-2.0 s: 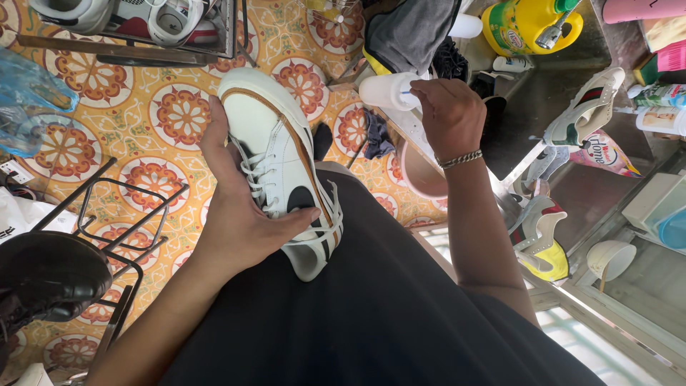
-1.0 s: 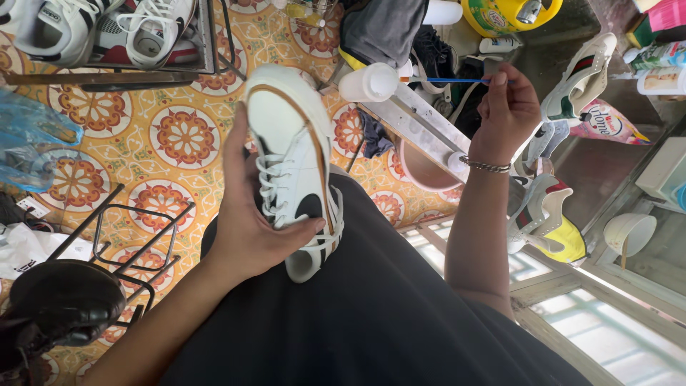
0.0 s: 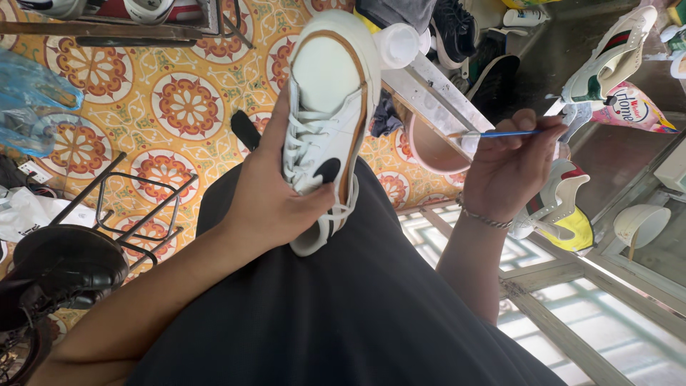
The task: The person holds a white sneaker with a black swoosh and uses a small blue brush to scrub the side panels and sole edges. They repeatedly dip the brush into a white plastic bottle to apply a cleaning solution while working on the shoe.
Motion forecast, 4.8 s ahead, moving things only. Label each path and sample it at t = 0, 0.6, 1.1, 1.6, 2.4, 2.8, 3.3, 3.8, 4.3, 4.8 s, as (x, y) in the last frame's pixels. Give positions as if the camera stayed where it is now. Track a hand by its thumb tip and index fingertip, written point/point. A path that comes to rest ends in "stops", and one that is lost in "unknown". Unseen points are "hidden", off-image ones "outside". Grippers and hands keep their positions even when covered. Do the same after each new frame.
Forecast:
white sneaker with black swoosh: (329, 129) (342, 116) (341, 121) (339, 119) (327, 127) (323, 128) (321, 130) (323, 129) (331, 128) (324, 127)
small blue brush: (504, 133) (428, 169) (399, 169) (402, 172) (395, 184) (390, 182) (392, 178) (380, 181) (374, 180) (348, 195)
left hand: (332, 184)/(289, 80) (324, 170)/(289, 73) (329, 168)/(285, 71) (327, 171)/(285, 72) (317, 169)/(292, 77) (314, 171)/(291, 79) (312, 173)/(289, 82) (313, 171)/(277, 77) (317, 173)/(280, 71) (318, 170)/(276, 70)
right hand: (562, 136)/(547, 126) (471, 160)/(481, 160) (425, 165)/(435, 164) (425, 160)/(435, 163) (426, 170)/(438, 181) (419, 187)/(436, 192) (416, 189)/(432, 195) (385, 206)/(401, 219) (378, 210)/(394, 220) (336, 224)/(346, 236)

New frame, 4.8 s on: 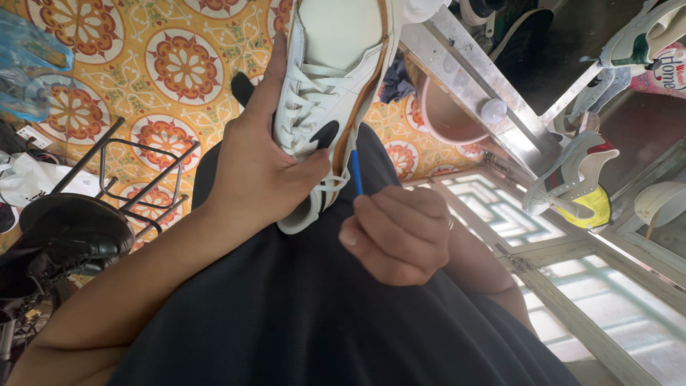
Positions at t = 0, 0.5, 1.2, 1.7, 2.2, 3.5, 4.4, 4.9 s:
white sneaker with black swoosh: (330, 102) (327, 103) (330, 100) (318, 112) (289, 114) (324, 81) (345, 83) (345, 84)
small blue brush: (357, 180) (342, 193) (378, 183) (430, 22) (432, 27) (498, 98) (396, 156) (395, 156)
left hand: (324, 151)/(274, 34) (320, 154)/(270, 37) (330, 159)/(266, 44) (336, 194)/(274, 85) (339, 186)/(249, 94) (317, 162)/(278, 51) (322, 151)/(292, 49) (321, 153)/(293, 52)
right hand: (344, 211)/(355, 227) (332, 221)/(337, 237) (408, 199)/(424, 207) (450, 31)/(445, 31) (436, 11)/(443, 11) (540, 87)/(537, 89) (420, 147)/(432, 147) (419, 143)/(431, 147)

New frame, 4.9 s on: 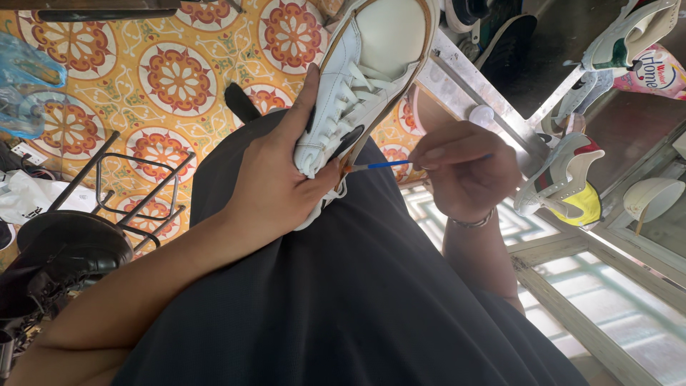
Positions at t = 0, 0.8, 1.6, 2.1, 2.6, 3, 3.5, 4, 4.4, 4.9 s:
white sneaker with black swoosh: (357, 96) (367, 92) (370, 90) (367, 90) (361, 88) (363, 87) stops
small blue brush: (407, 162) (430, 155) (435, 140) (419, 150) (367, 196) (402, 178) (400, 168) (388, 170) (392, 165) (415, 147)
right hand: (430, 149)/(442, 152) (464, 142)/(480, 146) (465, 133)/(477, 139) (445, 143)/(454, 150) (376, 225)/(390, 222) (434, 175)/(448, 180) (430, 163)/(437, 171) (409, 168)/(414, 175) (410, 155)/(413, 161) (434, 138)/(451, 140)

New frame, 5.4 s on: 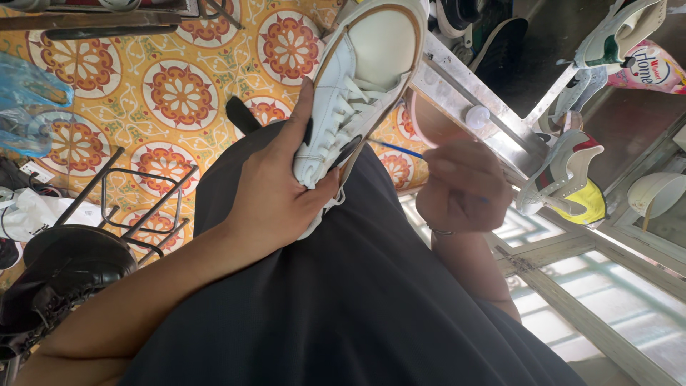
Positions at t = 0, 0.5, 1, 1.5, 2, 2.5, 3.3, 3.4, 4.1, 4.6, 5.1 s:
white sneaker with black swoosh: (354, 102) (346, 107) (348, 114) (353, 131) (423, 183) (488, 215) (597, 215) (589, 210) (555, 221) (600, 224) outside
small blue brush: (416, 154) (432, 171) (447, 162) (462, 151) (514, 122) (528, 167) (541, 210) (542, 214) (524, 203) (520, 201) (531, 209)
left hand: (335, 173)/(300, 78) (336, 173)/(295, 81) (333, 179)/(295, 84) (336, 189)/(281, 88) (346, 200)/(322, 81) (384, 231)/(411, 91) (496, 186)/(572, 96) (509, 185)/(588, 94) (547, 240)/(548, 199) (515, 193)/(523, 178) (498, 150)/(499, 140)
right hand: (441, 157)/(446, 165) (446, 168)/(456, 177) (430, 188)/(450, 199) (484, 182)/(500, 182) (455, 144)/(496, 92) (454, 174)/(458, 157) (516, 215)/(524, 197) (515, 217)/(524, 202) (504, 202)/(505, 189) (500, 204)/(501, 191) (522, 202)/(517, 189)

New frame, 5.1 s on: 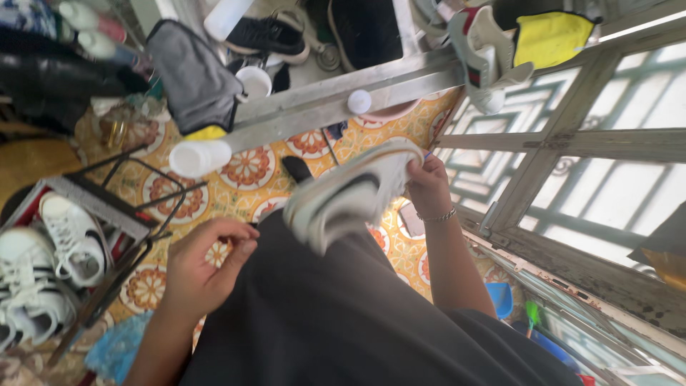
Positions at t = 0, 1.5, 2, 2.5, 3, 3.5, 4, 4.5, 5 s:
white sneaker with black swoosh: (348, 196) (441, 34) stops
white sneaker with black swoosh: (73, 238) (160, 149) (156, 163) (152, 277) (188, 299) (202, 276) (222, 253) (223, 248) (214, 248)
small blue brush: (430, 154) hidden hidden hidden hidden (278, 194) (191, 174) (210, 169) (208, 162)
left hand: (255, 241)/(248, 236) (157, 205)/(157, 198) (149, 214)/(145, 219) outside outside (75, 357)/outside (76, 307)/outside (76, 300)/outside (69, 300)/outside
right hand: (412, 162)/(403, 151) (400, 231)/(405, 233) (333, 241)/(333, 233) (85, 333)/(81, 310) (147, 341)/(138, 318) (308, 195)/(297, 173) (213, 179)/(188, 173) (216, 165)/(210, 167) (214, 157)/(209, 150)

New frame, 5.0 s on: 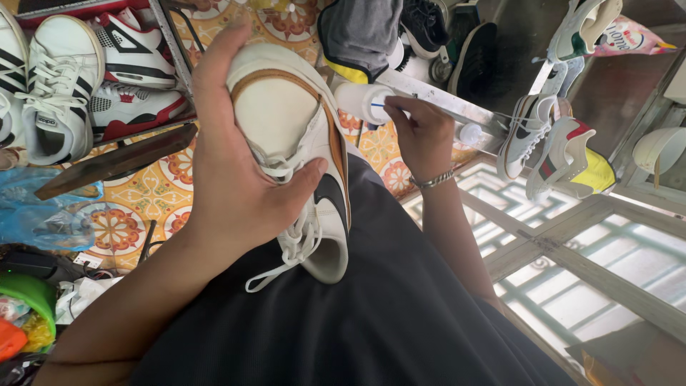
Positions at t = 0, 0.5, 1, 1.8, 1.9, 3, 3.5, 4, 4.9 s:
white sneaker with black swoosh: (297, 164) (295, 163) (292, 157) (300, 162) (297, 160) (278, 162) (286, 165) (307, 164) (341, 151)
small blue brush: (381, 105) (390, 103) (451, 104) hidden hidden hidden hidden hidden (396, 149)
white plastic bottle: (363, 102) (363, 102) (363, 102) (356, 107) (362, 100) (372, 79) (372, 83) (382, 84) (382, 84)
left hand: (314, 154)/(235, 44) (312, 157)/(221, 48) (312, 151)/(215, 32) (323, 155)/(220, 44) (319, 154)/(219, 44) (298, 151)/(190, 51) (307, 154)/(207, 49) (327, 154)/(247, 39) (352, 151)/(345, 26)
right hand: (390, 107)/(391, 99) (410, 96)/(410, 90) (491, 110)/(491, 100) (354, 124)/(368, 80) (354, 115)/(371, 78) (396, 86)/(400, 55) (376, 72)/(406, 58) (467, 136)/(461, 120) (388, 159)/(395, 155)

